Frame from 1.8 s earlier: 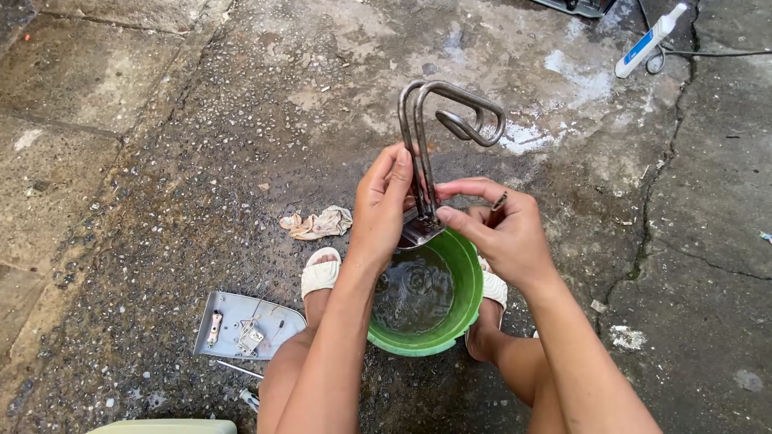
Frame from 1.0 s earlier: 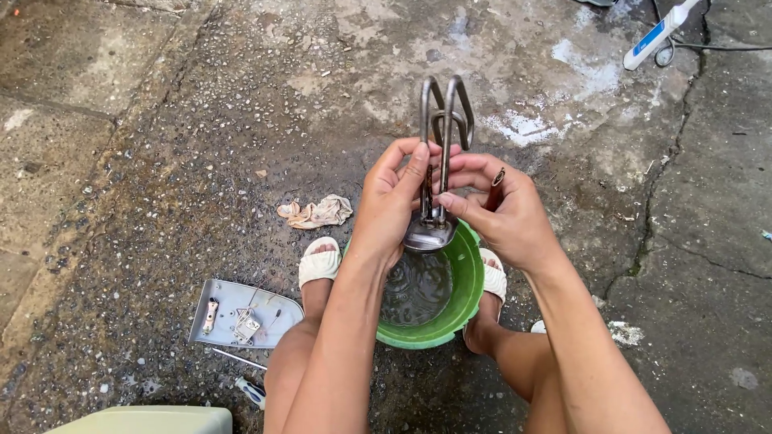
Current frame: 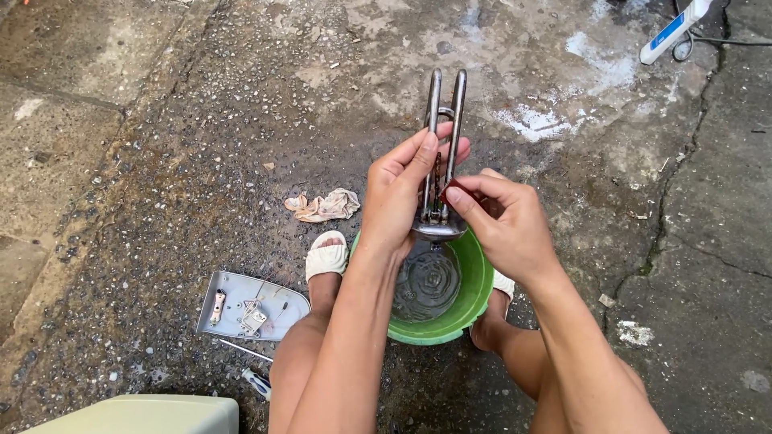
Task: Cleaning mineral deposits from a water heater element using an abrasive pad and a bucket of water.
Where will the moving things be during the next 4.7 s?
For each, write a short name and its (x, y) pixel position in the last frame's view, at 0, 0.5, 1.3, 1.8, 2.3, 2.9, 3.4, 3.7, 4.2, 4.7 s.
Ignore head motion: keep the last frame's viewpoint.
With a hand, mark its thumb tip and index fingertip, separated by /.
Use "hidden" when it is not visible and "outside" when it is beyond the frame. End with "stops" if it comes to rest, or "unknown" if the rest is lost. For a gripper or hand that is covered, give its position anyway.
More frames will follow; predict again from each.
metal water heater element: (443, 151) (436, 153) (436, 155) (440, 154) (440, 155) (443, 154) (459, 149) (462, 141) (496, 131) (491, 144)
dark red abrasive pad: (456, 193) (440, 180) (439, 184) (440, 176) (440, 200) (461, 222) (466, 156) (473, 157) (521, 182) (515, 185)
left hand: (431, 138)/(445, 123) (421, 143)/(434, 132) (421, 151)/(438, 143) (419, 153)/(436, 145) (414, 154)/(433, 146) (421, 145)/(447, 135) (438, 159)/(459, 144) (445, 156)/(467, 132) (458, 177)/(480, 161) (457, 155)/(465, 148)
right hand: (448, 193)/(437, 189) (438, 180)/(432, 193) (440, 187)/(442, 202) (454, 168)/(457, 213) (437, 202)/(433, 218) (446, 189)/(437, 213) (468, 158)/(452, 199) (472, 161)/(455, 152) (564, 127)/(520, 106) (510, 155)/(502, 143)

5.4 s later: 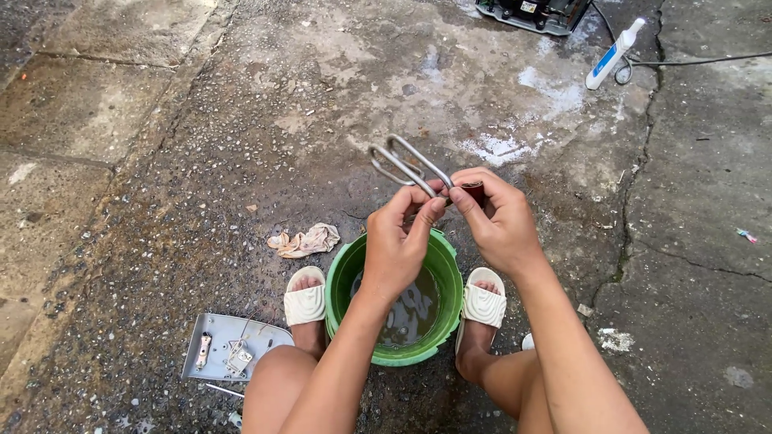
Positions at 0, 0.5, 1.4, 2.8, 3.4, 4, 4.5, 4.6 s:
metal water heater element: (425, 176) (437, 171) (401, 188) (424, 181) (426, 162) (423, 181) (423, 192) (424, 191)
dark red abrasive pad: (470, 192) (467, 207) (452, 229) (432, 232) (432, 211) (419, 208) stops
left hand: (443, 201)/(439, 211) (446, 200)/(442, 212) (393, 150)/(420, 144) (392, 146)/(423, 141) (358, 154)/(355, 157) (339, 161)/(356, 177) (346, 163)/(365, 177) (347, 164)/(366, 179)
right hand: (453, 190)/(446, 197) (457, 186)/(447, 204) (405, 251)/(404, 228) (422, 225)/(409, 225) (429, 201)/(417, 205) (425, 198)/(417, 211) (419, 212)/(413, 211) (419, 211)/(413, 211)

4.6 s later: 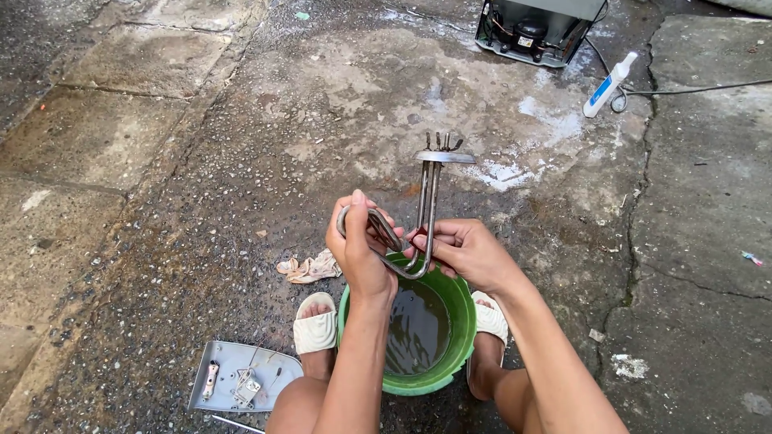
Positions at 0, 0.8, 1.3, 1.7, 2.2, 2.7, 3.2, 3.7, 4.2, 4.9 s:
metal water heater element: (425, 221) (402, 206) (418, 221) (423, 223) (421, 217) (412, 204) (409, 209) (418, 224) (414, 222) (418, 211)
dark red abrasive pad: (417, 236) (410, 238) (409, 248) (422, 237) (443, 235) (436, 235) (415, 236) (422, 243) (421, 230) (420, 222)
left hand: (352, 196)/(369, 209) (307, 211)/(337, 215) (350, 193)/(363, 211) (358, 198)/(370, 213) (329, 201)/(356, 211) (305, 193)/(339, 202) (326, 202)/(348, 211) (369, 194)/(381, 211) (357, 200)/(373, 214) (366, 187)/(380, 201)
right hand: (420, 239)/(414, 239) (408, 244)/(404, 234) (413, 253)/(412, 247) (425, 235)/(428, 237) (444, 224)/(442, 223) (423, 243)/(413, 224) (419, 241)/(412, 228) (419, 255)/(426, 238) (421, 246)/(433, 240) (421, 236)/(428, 233)

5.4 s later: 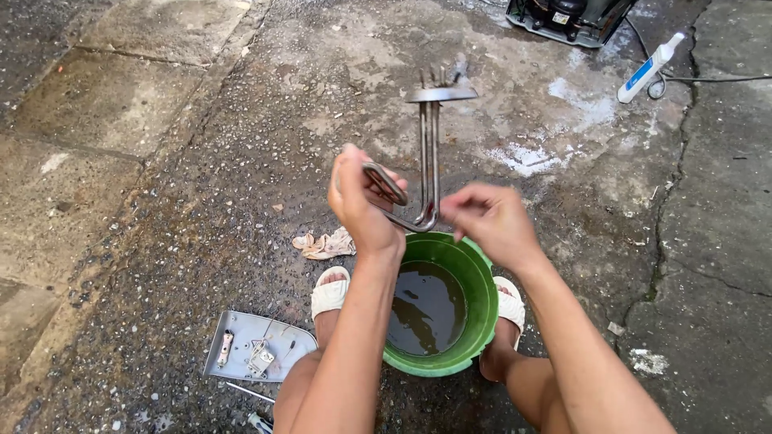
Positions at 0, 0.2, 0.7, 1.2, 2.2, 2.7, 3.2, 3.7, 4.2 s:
metal water heater element: (427, 171) (414, 163) (472, 170) (486, 215) (459, 187) (472, 212) (456, 208) (456, 214) (466, 218)
dark red abrasive pad: (449, 212) (466, 199) (523, 170) (506, 174) (461, 193) (465, 179) stops
left hand: (354, 148)/(371, 163) (301, 158)/(339, 165) (469, 231)/(447, 191) (368, 172)/(411, 182) (455, 220)/(472, 221) (484, 246)/(490, 248) (444, 216)/(469, 235) (453, 222)/(474, 241) (486, 245)/(494, 261)
right hand: (435, 220)/(443, 216) (473, 187)/(465, 193) (516, 159)/(495, 159) (515, 170)/(497, 196) (470, 187)/(451, 182) (461, 172)/(455, 179) (460, 177)/(466, 189) (448, 181)/(457, 206) (456, 175)/(451, 193)

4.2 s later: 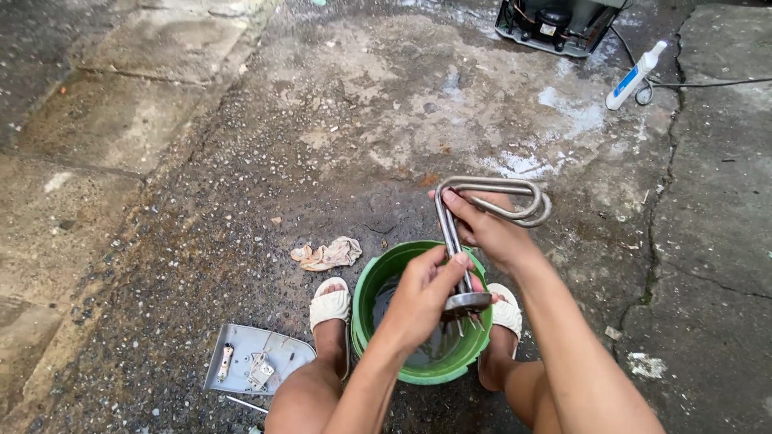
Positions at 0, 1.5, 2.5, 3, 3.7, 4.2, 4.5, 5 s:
metal water heater element: (456, 229) (472, 226) (493, 221) (481, 227) (479, 226) (483, 230) (471, 228) (467, 229)
dark red abrasive pad: (451, 193) hidden (497, 177) (485, 204) (483, 190) (492, 172) (459, 180) (465, 175)
left hand: (476, 255)/(485, 269) (473, 254)/(490, 257) (489, 240)/(506, 258) (490, 272)/(485, 277) (491, 253)/(504, 263) (497, 254)/(512, 262) (493, 255)/(495, 270) (490, 250)/(497, 263)
right hand: (446, 187)/(443, 205) (464, 200)/(445, 214) (496, 182)/(490, 191) (484, 201)/(470, 215) (468, 188)/(471, 191) (492, 180)/(481, 197) (452, 186)/(456, 201) (464, 175)/(462, 213)

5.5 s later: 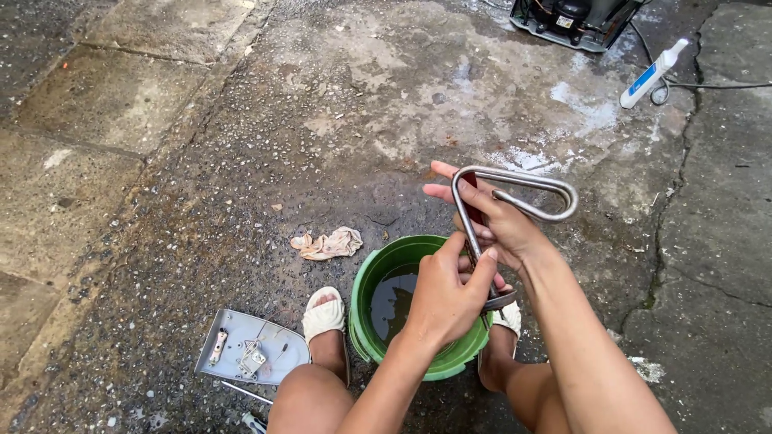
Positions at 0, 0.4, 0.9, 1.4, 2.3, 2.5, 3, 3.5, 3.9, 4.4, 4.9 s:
metal water heater element: (473, 223) (467, 217) (466, 222) (395, 172) (455, 223) (466, 231) (463, 235) (454, 229) (456, 225) (447, 179) (454, 181)
dark red abrasive pad: (472, 199) (466, 168) (461, 187) (527, 192) (476, 233) (481, 229) (477, 229) (473, 236) (491, 241) (528, 224) (513, 210)
left hand: (494, 253)/(490, 257) (485, 247)/(487, 253) (486, 249)/(483, 256) (416, 201)/(407, 199) (419, 238)/(411, 238) (433, 234)/(415, 244) (430, 232)/(417, 249) (431, 230)/(416, 248) (430, 226)/(408, 235) (427, 194)/(426, 229) (431, 193)/(422, 218)
right hand: (456, 180)/(439, 166) (457, 169)/(443, 163) (450, 180)/(431, 162) (511, 178)/(496, 178) (479, 236)/(458, 221) (477, 217)/(470, 244) (467, 212)/(454, 245) (477, 227)/(450, 217) (488, 202)/(463, 219) (536, 192)/(509, 185) (508, 207)/(501, 188)

